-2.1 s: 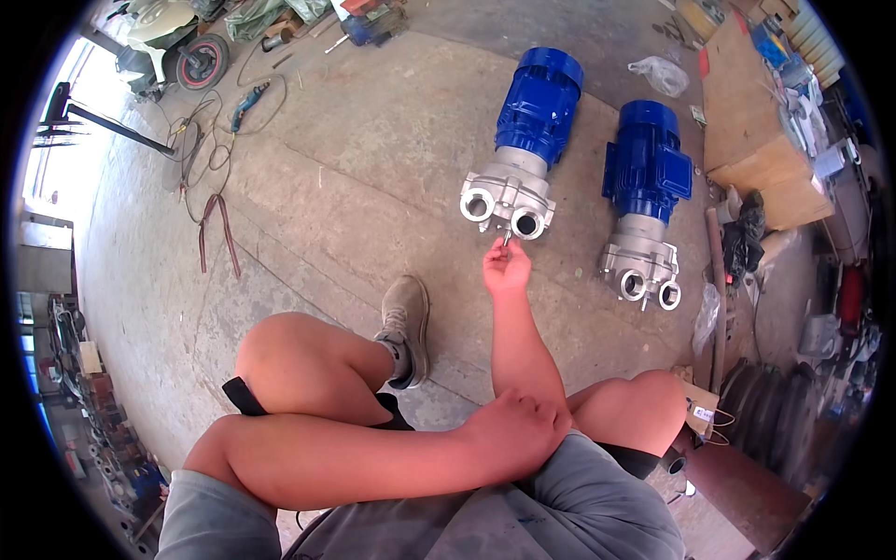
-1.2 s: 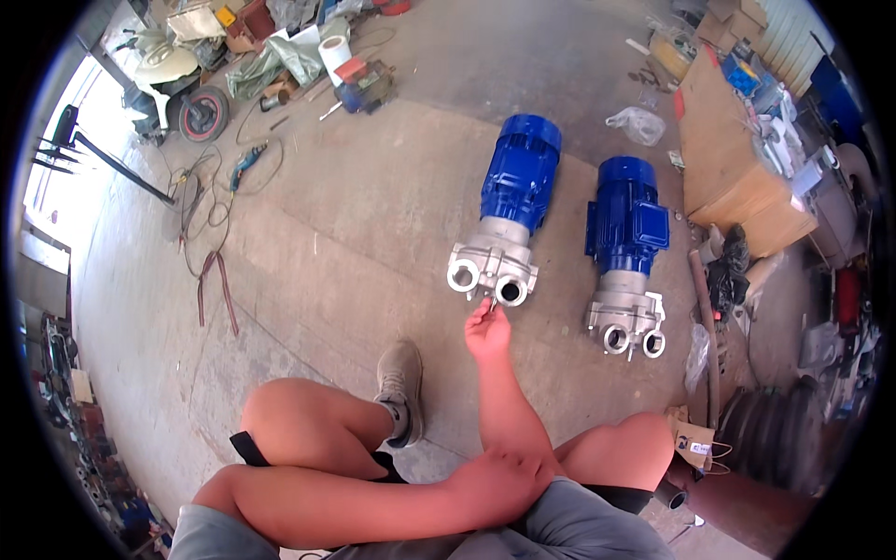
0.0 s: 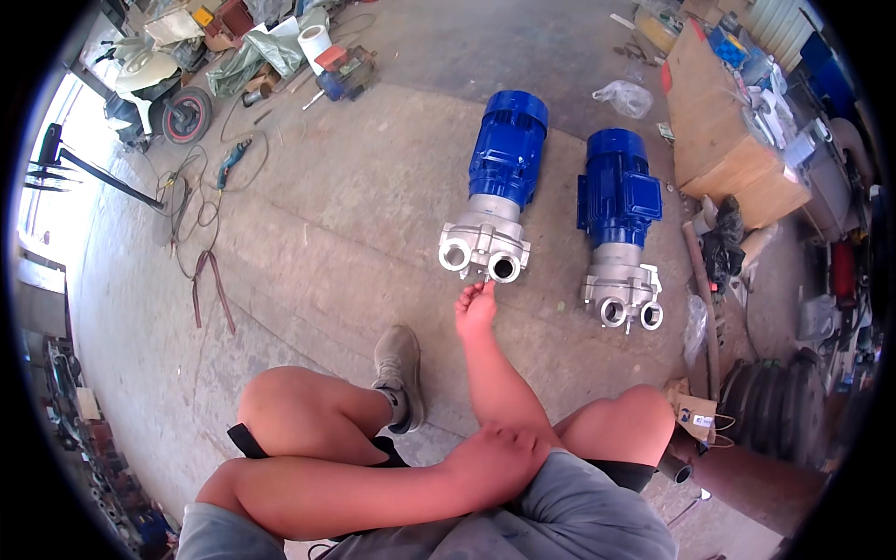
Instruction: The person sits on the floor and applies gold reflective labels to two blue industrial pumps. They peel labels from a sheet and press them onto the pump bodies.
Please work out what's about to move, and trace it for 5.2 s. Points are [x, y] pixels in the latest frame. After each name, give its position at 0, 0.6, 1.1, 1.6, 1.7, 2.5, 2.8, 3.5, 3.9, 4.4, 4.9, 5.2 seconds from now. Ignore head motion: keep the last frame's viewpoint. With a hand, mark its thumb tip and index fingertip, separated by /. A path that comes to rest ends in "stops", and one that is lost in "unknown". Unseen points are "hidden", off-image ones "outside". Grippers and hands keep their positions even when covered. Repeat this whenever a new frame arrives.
left hand: [523, 461]/[528, 446] [526, 455]/[533, 441] [521, 455]/[531, 451] [550, 350]/[550, 348] [435, 370]/[434, 364] [160, 214]/[185, 213] [154, 303]/[179, 289] unknown
right hand: [492, 281]/[476, 285] [484, 281]/[481, 285] [485, 284]/[477, 288] [523, 463]/[535, 454] [544, 547]/[563, 537] [178, 530]/[174, 523] [132, 450]/[134, 441] [166, 534]/[168, 527] [181, 522]/[184, 506] [177, 342]/[180, 347] outside outside

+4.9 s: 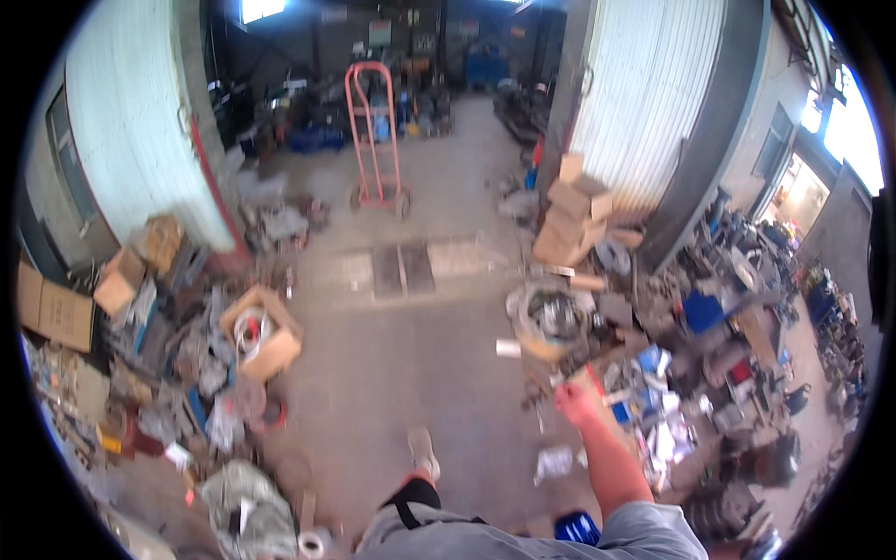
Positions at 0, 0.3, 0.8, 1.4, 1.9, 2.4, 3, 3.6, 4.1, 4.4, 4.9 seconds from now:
left hand: [341, 540]/[336, 539] [356, 402]/[353, 403] [398, 238]/[397, 242] [419, 167]/[419, 169] [431, 133]/[429, 137] [440, 110]/[439, 113] [456, 88]/[455, 90] [472, 31]/[476, 31] [483, 53]/[484, 55] [476, 67]/[476, 68] [487, 63]/[488, 64]
right hand: [557, 392]/[558, 395] [527, 386]/[527, 395] [512, 259]/[512, 265] [495, 175]/[496, 178] [496, 134]/[496, 137] [494, 102]/[496, 105] [492, 94]/[493, 96] [489, 88]/[489, 87] [487, 74]/[486, 75] [479, 41]/[477, 40] [489, 36]/[488, 36]

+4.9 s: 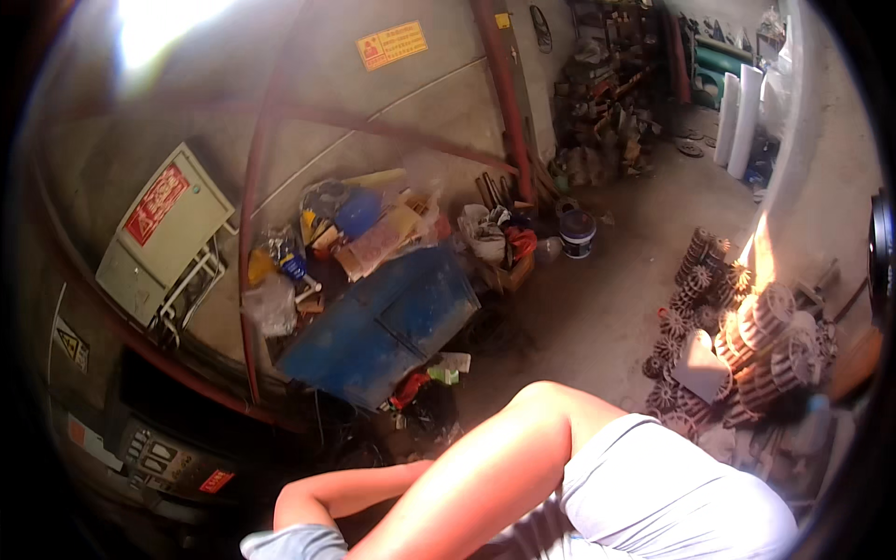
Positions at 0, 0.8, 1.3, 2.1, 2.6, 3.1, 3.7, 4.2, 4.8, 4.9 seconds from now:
red-circle sticker sheet with yellow backing: [378, 241] [378, 241] [393, 238] [368, 278] [357, 261] [350, 276] [349, 288] [351, 296] [307, 245] [340, 239]
gold foil label sheet: hidden [380, 188] [380, 188] [378, 212] [381, 215] [362, 195] [370, 211] [372, 222] [354, 164] [367, 145]
bunch of gold-strip and red-circle sticker sheets: hidden hidden hidden hidden hidden [385, 215] [385, 215] [384, 231] [367, 174] [379, 159]
left hand: [459, 448]/[462, 440] [424, 252]/[408, 239] [402, 251]/[398, 243] [373, 286]/[369, 291] [363, 265]/[355, 269] [358, 279]/[350, 284] [360, 290]/[352, 296] [359, 298]/[351, 302] [338, 254]/[329, 243] [356, 241]/[350, 227]

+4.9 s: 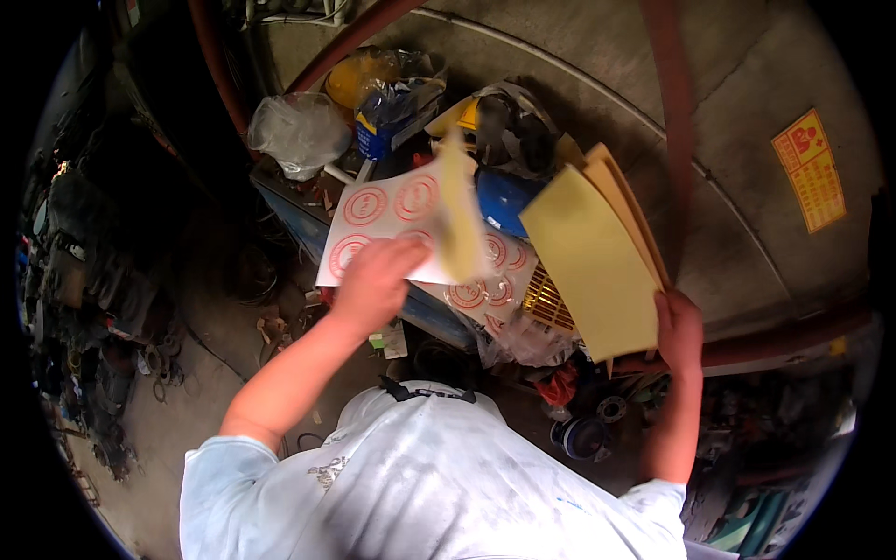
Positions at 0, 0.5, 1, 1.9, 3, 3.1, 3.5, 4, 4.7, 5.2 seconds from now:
red-circle sticker sheet with yellow backing: [403, 224] [469, 264] [469, 264] hidden hidden hidden hidden hidden hidden hidden
gold foil label sheet: [620, 217] [681, 297] [366, 466] [188, 547] hidden hidden hidden hidden hidden hidden
bunch of gold-strip and red-circle sticker sheets: [591, 266] [675, 353] [453, 453] outside hidden hidden hidden hidden hidden hidden
left hand: [396, 276]/[419, 252] [539, 343]/[529, 302] [380, 471]/[388, 440] outside unknown
right hand: [661, 296]/[662, 303] [671, 322]/[674, 317] [463, 498]/[451, 486] [203, 546]/[198, 540] unknown

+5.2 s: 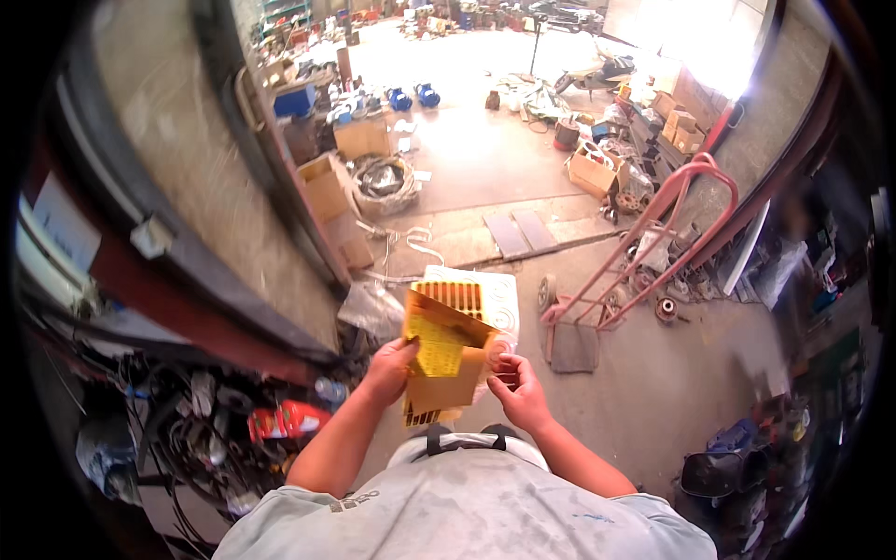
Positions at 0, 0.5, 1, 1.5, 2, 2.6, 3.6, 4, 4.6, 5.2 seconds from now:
gold foil label sheet: [445, 350] [478, 155] [467, 85] [467, 54] [434, 35] [444, 18] [425, 16] stops
bunch of gold-strip and red-circle sticker sheets: [469, 298] [450, 196] [495, 83] [492, 59] [450, 36] [459, 17] [434, 15] [431, 11] stops
left hand: [418, 339]/[433, 338] [454, 156]/[461, 161] [458, 94]/[463, 97] [463, 57]/[467, 61] [436, 37]/[436, 39] [442, 21]/[444, 24] [429, 18]/[430, 20] stops
right hand: [491, 376]/[501, 358] [501, 164]/[507, 165] [486, 78]/[487, 82] [507, 62]/[504, 63] [481, 39]/[479, 41] [453, 20]/[451, 17] [434, 15]/[432, 13] stops

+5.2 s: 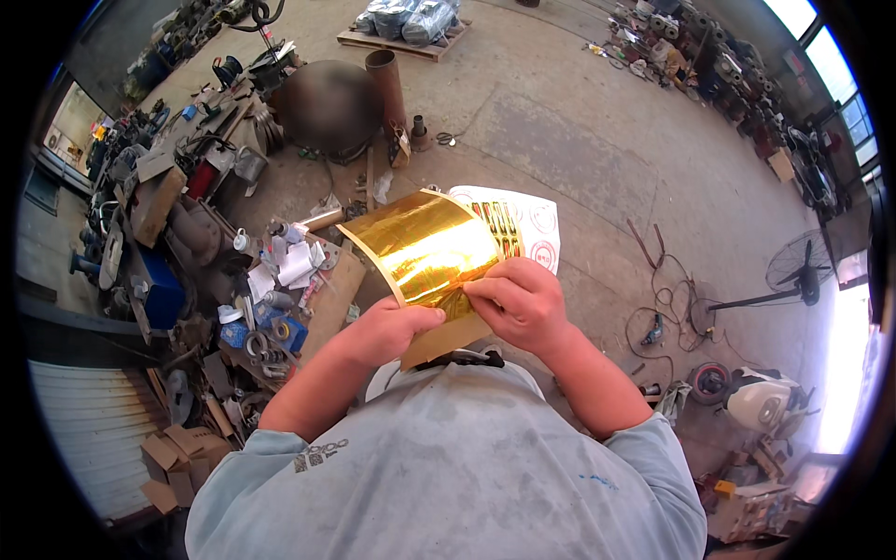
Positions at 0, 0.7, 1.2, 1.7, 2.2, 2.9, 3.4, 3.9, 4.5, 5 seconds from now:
gold foil label sheet: [427, 266] [444, 297] [433, 269] [380, 215] [365, 210] [472, 291] [492, 324] [462, 320] [472, 291] [473, 294]
bunch of gold-strip and red-circle sticker sheets: [515, 227] [524, 251] [501, 239] [434, 184] [409, 222] [479, 298] [463, 291] [446, 299] [455, 269] [454, 273]
small gold label: hidden [468, 291] [483, 315] [558, 291] [568, 291] [574, 275] [518, 262] [526, 290] [494, 275] [489, 275]
left hand: [436, 313]/[457, 293] [429, 271]/[449, 268] [415, 247]/[426, 235] [355, 222]/[356, 189] [344, 202]/[346, 164] [441, 259]/[453, 260] [506, 315]/[507, 317] [476, 317]/[480, 314] [485, 285]/[483, 278] [482, 273]/[480, 276]
right hand: [476, 294]/[475, 288] [484, 298]/[485, 294] [503, 312]/[505, 308] [579, 300]/[577, 301] [587, 301]/[587, 304] [586, 277]/[588, 277] [526, 268]/[529, 269] [529, 293]/[532, 294] [502, 276]/[505, 276] [496, 276]/[499, 277]

